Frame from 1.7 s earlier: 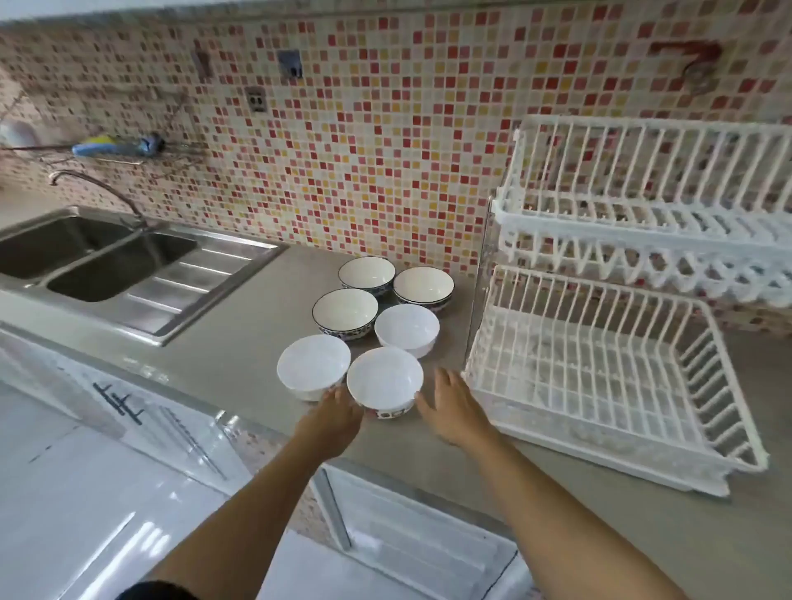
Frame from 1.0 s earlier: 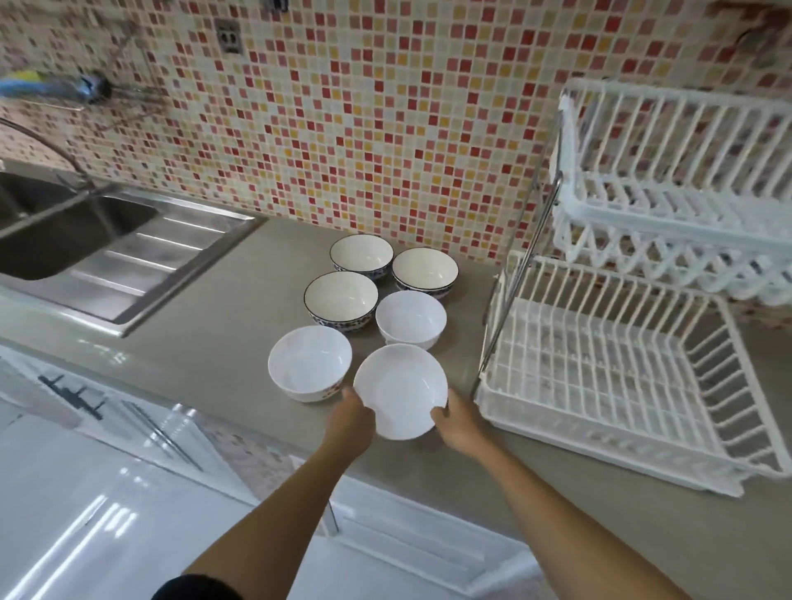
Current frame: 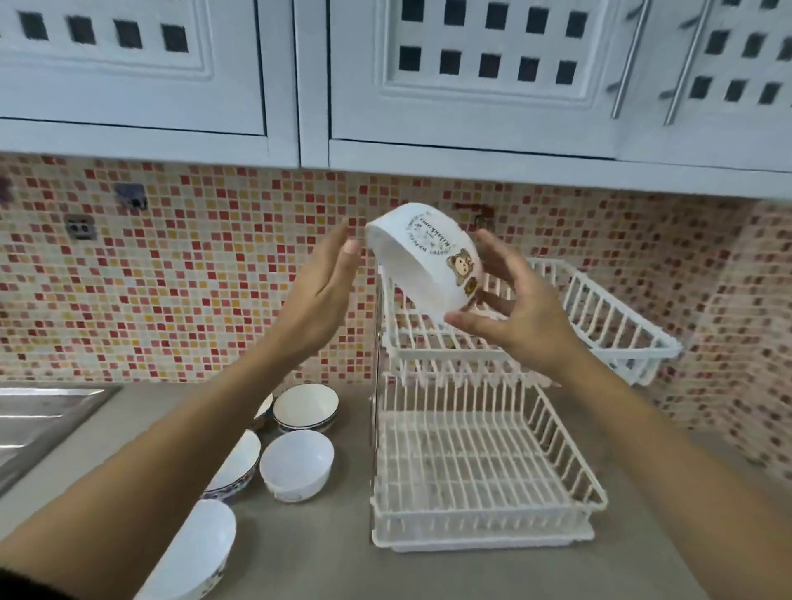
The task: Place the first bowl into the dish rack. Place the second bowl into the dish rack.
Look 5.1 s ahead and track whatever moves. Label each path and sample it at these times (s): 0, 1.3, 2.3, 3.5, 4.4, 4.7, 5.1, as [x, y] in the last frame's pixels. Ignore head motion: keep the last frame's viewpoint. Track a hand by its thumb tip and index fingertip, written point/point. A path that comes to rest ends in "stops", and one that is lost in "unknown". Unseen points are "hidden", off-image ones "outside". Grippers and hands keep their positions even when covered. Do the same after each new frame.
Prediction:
white bowl with bear print: [424, 260] [448, 310] [442, 326] stops
white bowl with colorful cartoon print: [192, 550] [192, 550] [192, 550] [201, 470] [432, 252] [458, 267] [454, 293]
left hand: [369, 242]/[361, 209] [446, 317]/[435, 275] [168, 501]/[151, 483] [161, 443]/[150, 466] [428, 254]/[408, 225] [467, 290]/[444, 239] [462, 318]/[442, 265]
right hand: [451, 319]/[473, 234] [468, 327]/[460, 274] [215, 477]/[235, 438] [223, 455]/[223, 436] [471, 261]/[473, 229] [483, 277]/[483, 236] [476, 311]/[470, 268]

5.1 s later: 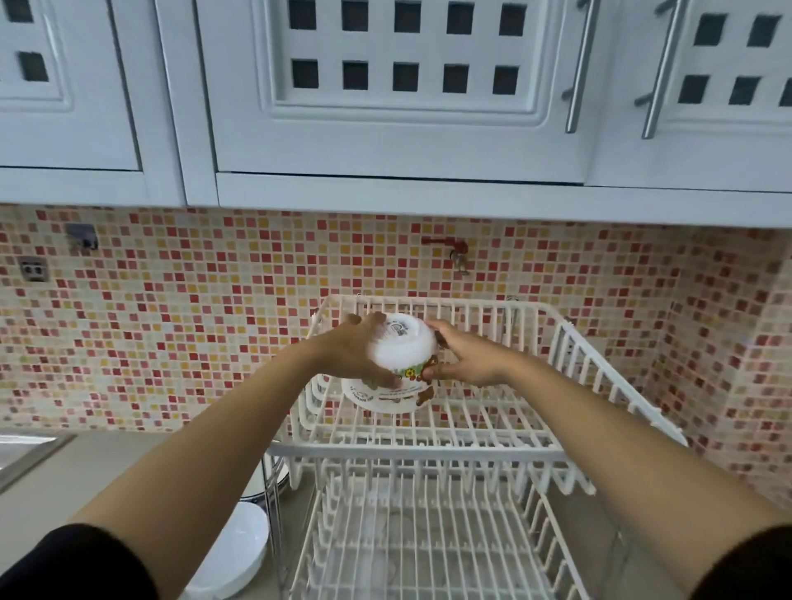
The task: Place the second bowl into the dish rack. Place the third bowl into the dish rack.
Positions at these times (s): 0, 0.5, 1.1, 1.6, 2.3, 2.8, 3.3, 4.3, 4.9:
white bowl with colorful cartoon print: [398, 349] [398, 358] [362, 364] stops
white bowl with colorful cartoon print: [233, 552] [233, 552] [233, 552] [233, 552] [231, 547] [207, 567] outside [373, 330] [390, 374]
left hand: [399, 384]/[386, 314] [399, 382]/[383, 308] [148, 387]/[147, 343] [137, 565]/[131, 555] [187, 559]/[174, 561] [159, 549]/[157, 550] [10, 590]/outside [355, 390]/[325, 296] [380, 432]/[346, 322]
right hand: [419, 375]/[420, 317] [414, 377]/[420, 324] [169, 384]/[211, 330] [208, 527]/[242, 506] [254, 556]/[277, 543] [239, 581]/[254, 548] outside/[139, 595] [380, 398]/[422, 297] [399, 431]/[416, 326]

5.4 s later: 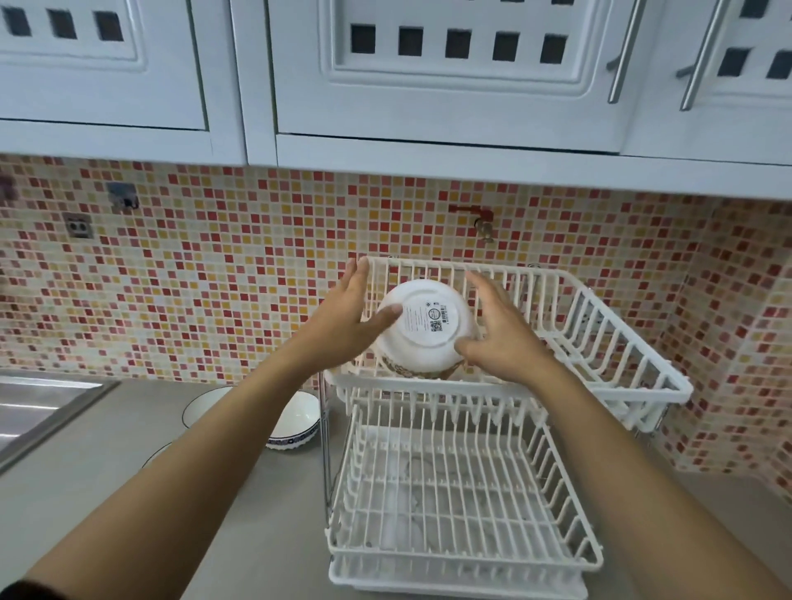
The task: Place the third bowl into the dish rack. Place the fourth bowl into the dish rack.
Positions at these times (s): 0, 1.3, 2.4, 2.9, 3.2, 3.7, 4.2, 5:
blue floral ceramic bowl: [156, 455] [173, 465] [119, 455] [34, 386] [232, 302] [581, 269] [572, 315] [538, 335]
left hand: [405, 306]/[368, 252] [146, 482]/[125, 464] [98, 475]/[68, 423] outside [160, 290]/[185, 272] [577, 323]/[541, 216] [566, 352]/[548, 292] [536, 377]/[516, 319]
right hand: [452, 339]/[466, 266] [201, 466]/[236, 443] [174, 444]/[184, 400] [120, 384]/[155, 347] [277, 346]/[318, 283] [641, 316]/[636, 220] [607, 358]/[583, 276] [567, 370]/[542, 295]

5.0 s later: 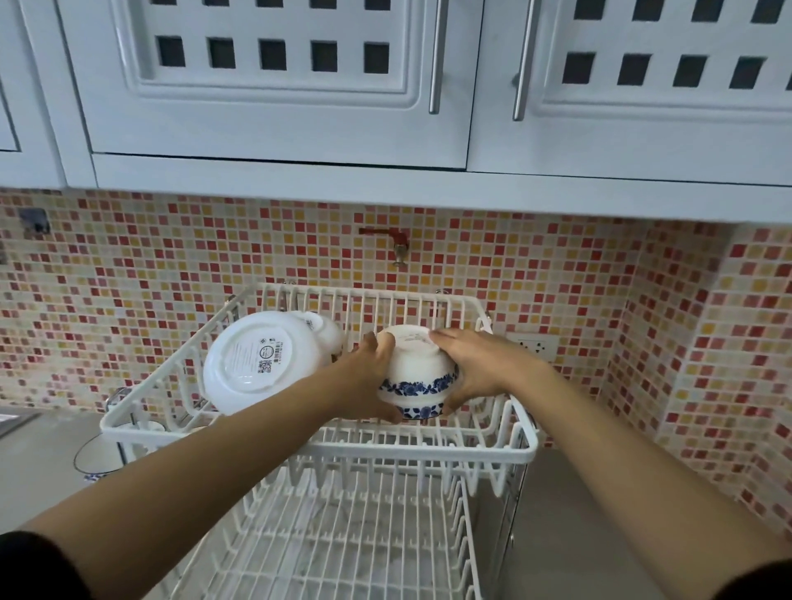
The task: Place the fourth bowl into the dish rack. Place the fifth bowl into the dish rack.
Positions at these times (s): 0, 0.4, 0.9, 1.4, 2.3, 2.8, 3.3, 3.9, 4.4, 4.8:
blue floral ceramic bowl: [415, 371] [415, 372] [393, 386] stops
ceramic bowl with dark blue patterned band: [202, 460] [202, 460] [202, 460] [202, 460] [202, 460] [202, 460] [188, 479] [24, 497] outside [82, 289]
left hand: [402, 421]/[392, 352] [402, 419]/[400, 344] [373, 356]/[364, 297] outside [24, 515]/[14, 519] [134, 482]/[129, 484] [145, 492]/[134, 482] outside outside outside/[13, 225]
right hand: [440, 413]/[427, 325] [440, 413]/[426, 325] [385, 345]/[403, 289] outside/[40, 294] [127, 488]/[177, 456] [202, 458]/[236, 441] [194, 494]/[221, 470] [3, 524]/[54, 489] outside outside/[54, 242]

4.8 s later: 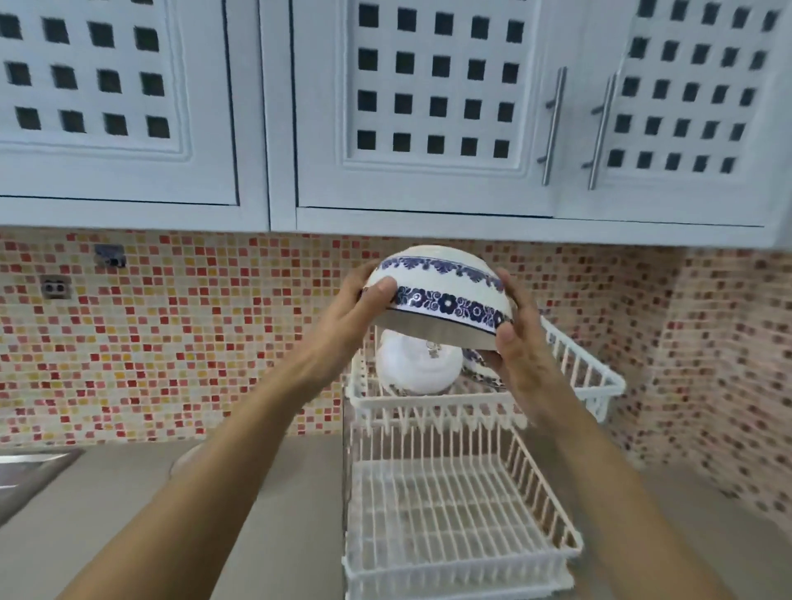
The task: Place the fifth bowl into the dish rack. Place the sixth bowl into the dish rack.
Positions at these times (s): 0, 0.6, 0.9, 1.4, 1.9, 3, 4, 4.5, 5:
ceramic bowl with dark blue patterned band: [438, 297] [531, 305] [519, 327] [506, 346] [499, 350] stops
blue floral ceramic bowl: [186, 460] [186, 460] [186, 460] [186, 460] [186, 460] [186, 460] [212, 460] [202, 468] [160, 451]
left hand: [394, 282]/[388, 263] [536, 331]/[508, 268] [519, 352]/[504, 290] [508, 365]/[489, 310] [509, 335]/[493, 287] [138, 445]/[134, 429] [190, 469]/[172, 460] [160, 491]/[155, 474] [96, 451]/[96, 425]
right hand: [497, 331]/[493, 270] [568, 339]/[558, 268] [549, 360]/[533, 288] [539, 373]/[512, 320] [531, 355]/[520, 304] [196, 426]/[220, 403] [233, 460]/[254, 448] [235, 462]/[243, 441] [207, 434]/[210, 400]

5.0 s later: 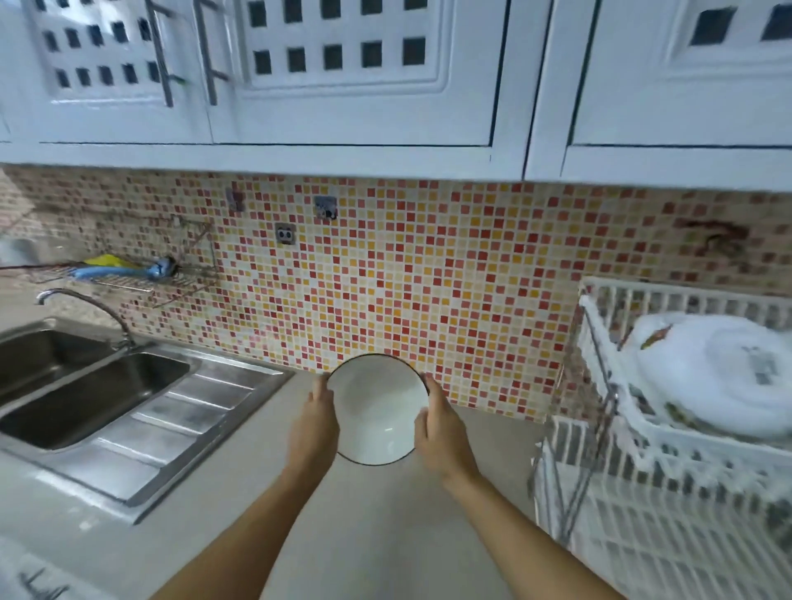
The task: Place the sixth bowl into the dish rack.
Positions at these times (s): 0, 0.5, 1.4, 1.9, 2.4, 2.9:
blue floral ceramic bowl: [376, 409] [534, 284] outside outside outside outside
left hand: [326, 395]/[324, 369] [478, 283]/[432, 256] outside outside outside outside
right hand: [420, 405]/[423, 368] [665, 287]/[647, 215] outside outside outside outside

